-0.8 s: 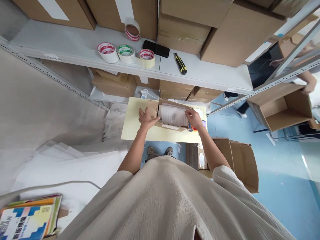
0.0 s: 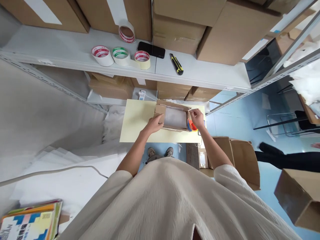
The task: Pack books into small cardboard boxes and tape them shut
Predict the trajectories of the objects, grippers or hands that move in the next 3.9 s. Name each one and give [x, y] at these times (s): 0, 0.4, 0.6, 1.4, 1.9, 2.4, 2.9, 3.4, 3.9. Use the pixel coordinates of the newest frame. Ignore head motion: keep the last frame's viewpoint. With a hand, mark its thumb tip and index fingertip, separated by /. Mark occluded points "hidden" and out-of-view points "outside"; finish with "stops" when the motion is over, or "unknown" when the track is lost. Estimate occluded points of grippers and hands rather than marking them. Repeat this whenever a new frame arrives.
small cardboard box with white label: [173, 117] [172, 117] [172, 116] [172, 117] [172, 116] [169, 117] [162, 116] stops
left hand: [162, 124]/[164, 114] [162, 125]/[164, 111] [165, 126]/[165, 106] [168, 117]/[165, 110] [170, 121]/[167, 104] [167, 121]/[165, 112] [161, 121]/[158, 112] stops
right hand: [190, 111]/[188, 112] [195, 116]/[196, 114] [195, 114]/[194, 113] [189, 110]/[185, 115] [186, 114]/[186, 108] [182, 121]/[181, 117] [178, 118]/[179, 113] [187, 128]/[188, 127] [193, 125]/[193, 124]

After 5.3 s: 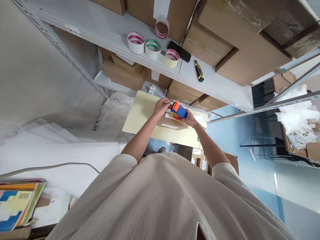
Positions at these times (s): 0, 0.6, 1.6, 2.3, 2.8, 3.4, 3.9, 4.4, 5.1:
orange and blue tape dispenser: [179, 111] [174, 108] hidden [179, 111] [181, 111] [181, 113] [194, 114] [208, 121] [197, 123]
left hand: [171, 103]/[169, 102] [159, 104]/[155, 98] [152, 109]/[146, 106] [157, 112]/[154, 110] [161, 112]/[162, 105] [170, 119]/[166, 106] [168, 119]/[165, 106] stops

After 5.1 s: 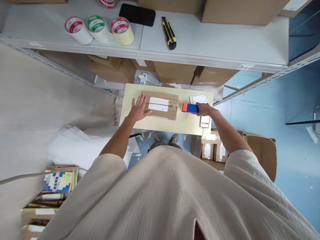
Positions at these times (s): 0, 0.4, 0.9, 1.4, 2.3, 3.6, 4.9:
small cardboard box with white label: [159, 105] [159, 105] [159, 105] [159, 106] [158, 107] [153, 102] [152, 100]
orange and blue tape dispenser: [190, 108] [185, 108] [186, 110] [190, 110] [184, 116] [188, 113] [188, 110]
left hand: [152, 111]/[146, 96] [154, 112]/[146, 96] [154, 112]/[147, 96] [155, 112]/[147, 96] [150, 114]/[145, 100] [166, 113]/[165, 103] [179, 105]/[182, 99]
right hand: [198, 116]/[195, 109] [194, 114]/[191, 108] [188, 116]/[189, 108] [192, 114]/[194, 113] [168, 118]/[176, 106] [186, 119]/[188, 114] [186, 118]/[191, 113]

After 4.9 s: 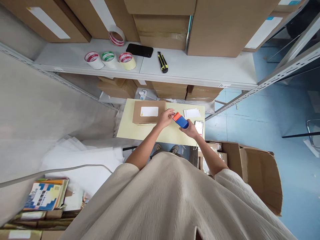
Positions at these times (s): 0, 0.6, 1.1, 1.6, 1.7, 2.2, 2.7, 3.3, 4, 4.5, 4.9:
orange and blue tape dispenser: [181, 121] [182, 122] [185, 123] [184, 123] [185, 123] [183, 123] [184, 122] [175, 131] [170, 131] stops
left hand: [172, 116]/[175, 111] [174, 117]/[176, 112] [178, 118]/[178, 114] [179, 121]/[180, 115] [179, 121]/[179, 116] [176, 118]/[176, 110] [176, 113]/[176, 106] [169, 115]/[172, 112] [167, 118]/[169, 117] [169, 122]/[170, 120] [162, 127]/[168, 122]
right hand: [179, 128]/[184, 124] [182, 130]/[187, 125] [187, 130]/[191, 125] [187, 130]/[189, 124] [187, 130]/[189, 124] [185, 131]/[188, 125] [182, 130]/[186, 127] [172, 137]/[175, 135] [167, 136]/[168, 135] [168, 136]/[168, 135] [170, 136]/[170, 134]

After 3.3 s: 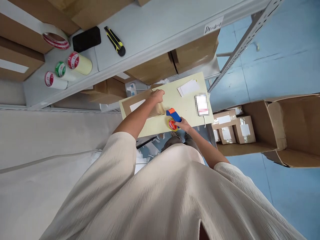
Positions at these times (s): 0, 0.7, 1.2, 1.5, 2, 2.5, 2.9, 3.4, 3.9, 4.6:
orange and blue tape dispenser: [174, 118] [169, 120] [170, 121] [170, 120] [171, 113] [173, 115] [174, 116] [172, 115] [172, 111] [174, 112]
left hand: [163, 102]/[165, 96] [162, 105]/[165, 103] [165, 109]/[167, 106] [159, 119]/[165, 110] [165, 105]/[166, 95] [157, 95]/[153, 88] [156, 97]/[150, 92] [163, 117]/[162, 102] [162, 107]/[159, 93] [159, 100]/[151, 88]
right hand: [174, 124]/[176, 121] [169, 126]/[170, 123] [169, 125]/[170, 123] [171, 124]/[171, 122] [170, 116]/[173, 114] [176, 119]/[176, 117] [176, 120]/[177, 118] [173, 119]/[173, 116] [173, 115]/[175, 112] [175, 116]/[176, 114]

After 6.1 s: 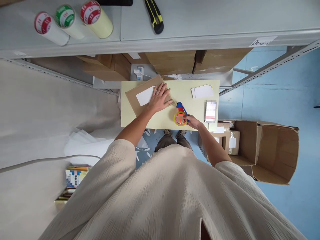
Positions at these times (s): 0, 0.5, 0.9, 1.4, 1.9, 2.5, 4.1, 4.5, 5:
small cardboard box with white label: [147, 96] [151, 94] [153, 94] [152, 95] [153, 94] [141, 97] [141, 96] [142, 97] [146, 106]
orange and blue tape dispenser: [181, 114] [180, 109] [186, 114] [182, 116] [175, 112] [179, 123] [169, 115] [167, 121] [188, 99]
left hand: [173, 104]/[171, 90] [175, 92]/[171, 79] [176, 82]/[168, 71] [164, 119]/[170, 104] [170, 106]/[172, 94] [162, 91]/[154, 81] [164, 103]/[159, 88] [164, 103]/[159, 88] [166, 100]/[158, 89]
right hand: [182, 118]/[182, 116] [181, 113]/[182, 112] [186, 118]/[187, 116] [184, 119]/[184, 118] [175, 116]/[177, 115] [179, 126]/[179, 124] [172, 120]/[172, 116] [170, 126]/[170, 120] [190, 95]/[191, 99]

